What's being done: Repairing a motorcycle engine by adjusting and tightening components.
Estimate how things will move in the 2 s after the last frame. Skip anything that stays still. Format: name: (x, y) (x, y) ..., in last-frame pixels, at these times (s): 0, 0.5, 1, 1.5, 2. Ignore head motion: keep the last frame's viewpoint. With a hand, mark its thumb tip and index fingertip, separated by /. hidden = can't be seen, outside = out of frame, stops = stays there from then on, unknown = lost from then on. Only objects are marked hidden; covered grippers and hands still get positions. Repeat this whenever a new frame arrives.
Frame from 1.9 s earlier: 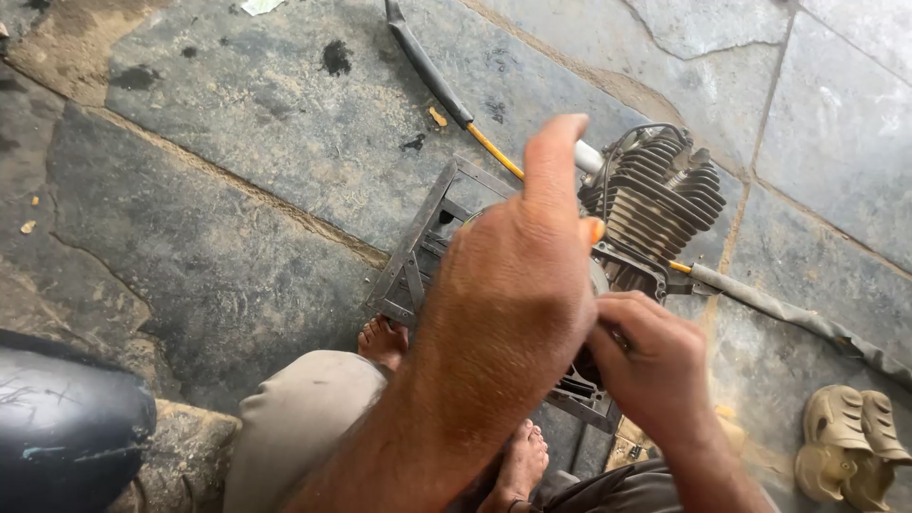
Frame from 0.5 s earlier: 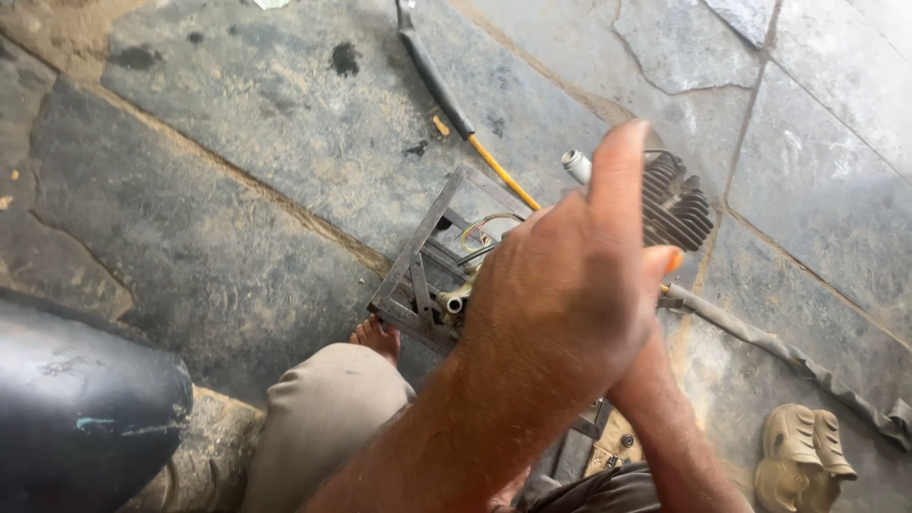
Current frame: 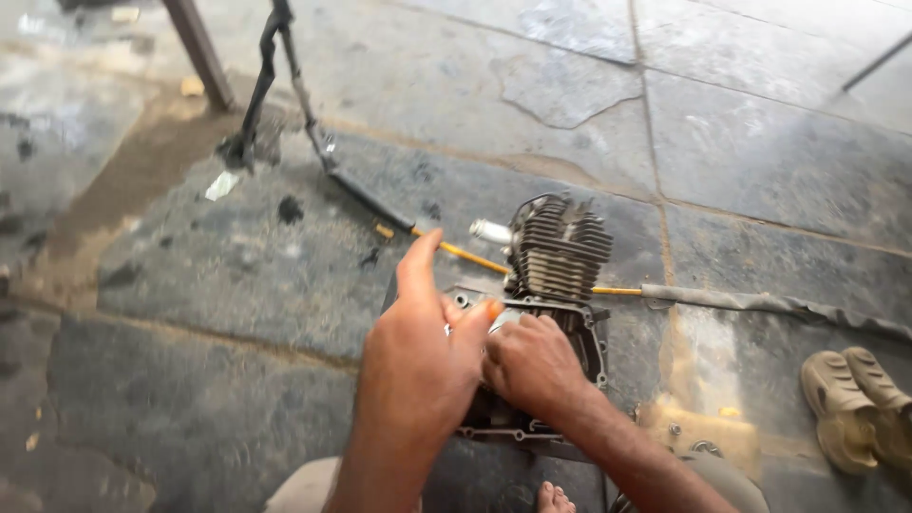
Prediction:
right hand: (491, 362)/(500, 355) (472, 362)/(491, 363) (492, 370)/(490, 369) (475, 380)/(489, 358) (468, 356)/(489, 363)

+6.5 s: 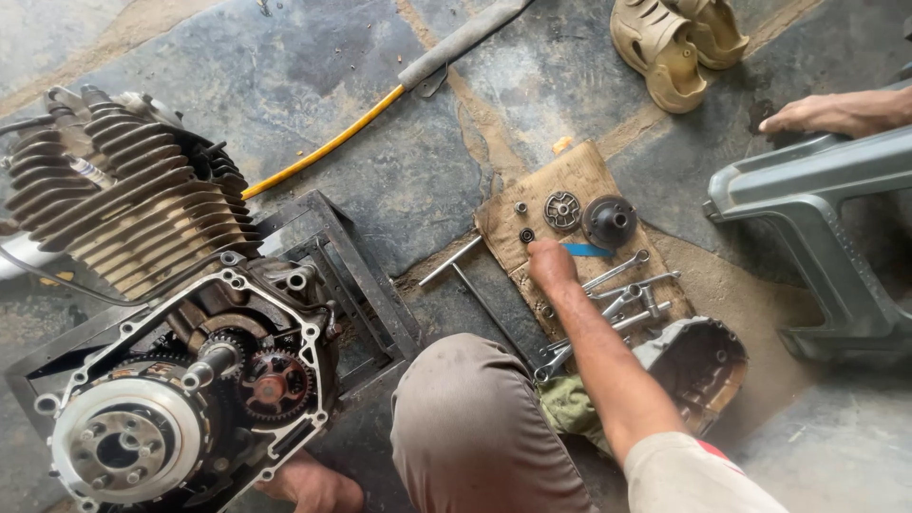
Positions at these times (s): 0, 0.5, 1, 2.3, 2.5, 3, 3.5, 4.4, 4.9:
small steel bolt: hidden hidden hidden hidden outside (17, 457) (76, 434) hidden hidden
right hand: (531, 256)/(528, 254) (530, 258)/(524, 252) (529, 266)/(515, 255) outside outside (27, 442)/outside (103, 439)/(79, 426) (88, 439)/(60, 440) (98, 411)/(113, 402)

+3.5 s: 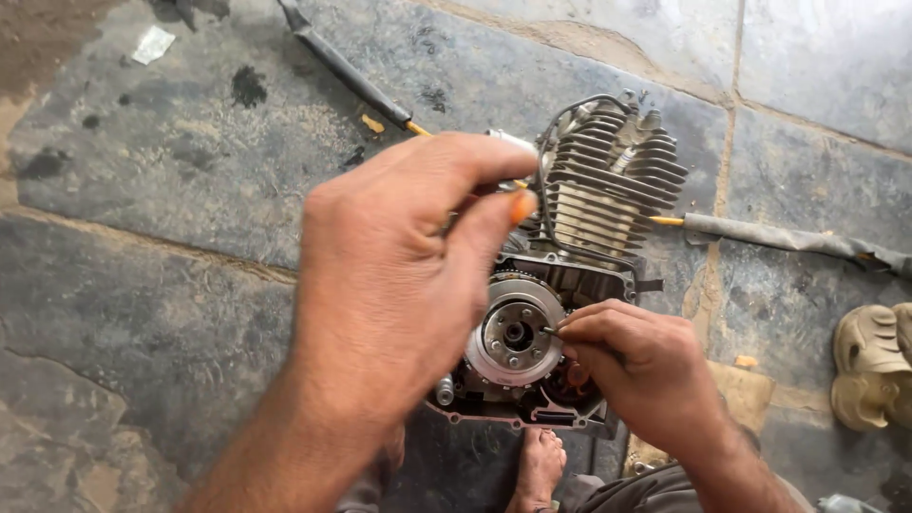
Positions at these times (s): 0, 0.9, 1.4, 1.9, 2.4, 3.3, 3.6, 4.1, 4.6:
small steel bolt: (520, 184) hidden hidden hidden (545, 230) (542, 261) (512, 255) hidden hidden
left hand: (513, 182)/(522, 153) (519, 189)/(520, 153) (529, 198)/(526, 160) (516, 197)/(505, 153) (534, 242)/(529, 207) (534, 258)/(524, 224) (525, 264)/(515, 237) (508, 252)/(487, 226) (472, 236)/(453, 211)
right hand: (567, 350)/(566, 331) (546, 337)/(535, 324) (539, 317)/(559, 323) (553, 323)/(559, 321) (550, 311)/(554, 315) (534, 324)/(550, 322) (538, 328)/(544, 329) (525, 327)/(540, 320) (540, 327)/(548, 325)

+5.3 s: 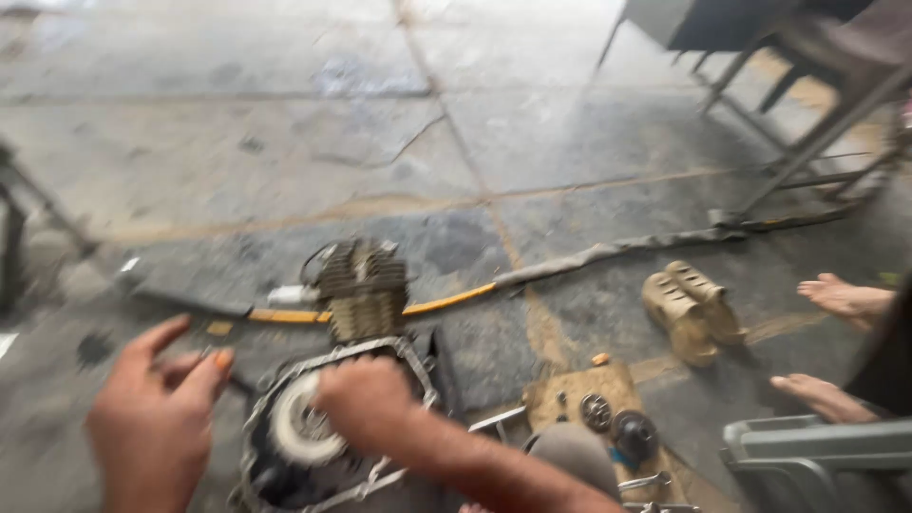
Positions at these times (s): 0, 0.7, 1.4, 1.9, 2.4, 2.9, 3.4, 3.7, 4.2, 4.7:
small steel bolt: hidden (283, 391) (297, 413) hidden hidden hidden hidden hidden hidden hidden
left hand: (233, 360)/(197, 327) (268, 402)/(221, 313) (234, 368)/(128, 312) (229, 376)/(132, 319) (225, 378)/(127, 321) (210, 369)/(108, 310) (220, 367)/(123, 309) (227, 365)/(128, 312) (230, 364)/(129, 316) (242, 370)/(155, 323)
right hand: (329, 407)/(341, 395) (294, 391)/(279, 378) (313, 414)/(301, 404) (308, 424)/(298, 409) (308, 430)/(287, 413) (293, 420)/(300, 409) (306, 420)/(314, 409) (292, 426)/(319, 410) (287, 428)/(304, 412) (301, 413)/(316, 413)

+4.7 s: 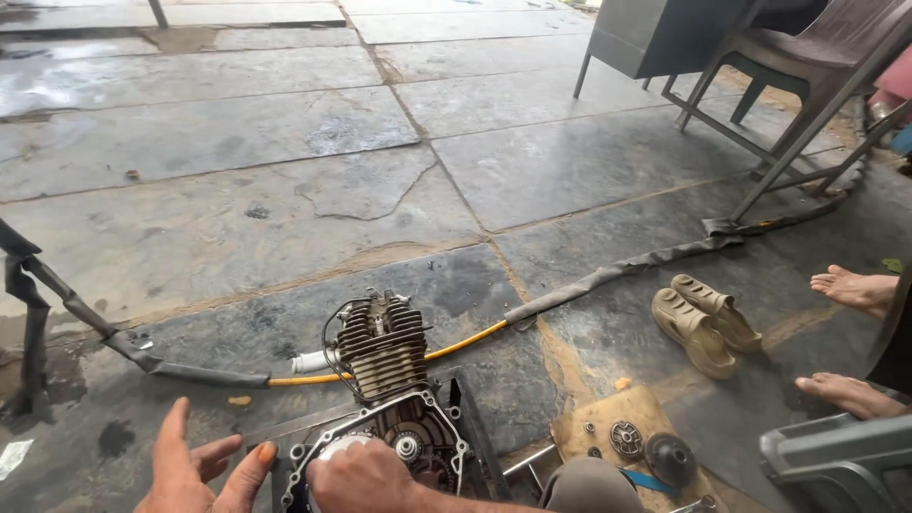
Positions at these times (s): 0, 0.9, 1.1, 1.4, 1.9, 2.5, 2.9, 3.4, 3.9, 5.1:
left hand: (265, 447)/(176, 409) (272, 449)/(189, 413) (274, 449)/(189, 412) (272, 451)/(187, 415) (278, 451)/(196, 413) (284, 461)/(216, 427) outside outside outside (329, 507)/outside
right hand: (326, 485)/(341, 482) (317, 485)/(340, 478) (313, 500)/(343, 479) (328, 489)/(344, 481) (316, 491)/(330, 481) (314, 484)/(328, 473) (348, 408)/(364, 407) (342, 484)/(352, 468) (345, 489)/(348, 480) (354, 485)/(361, 479)

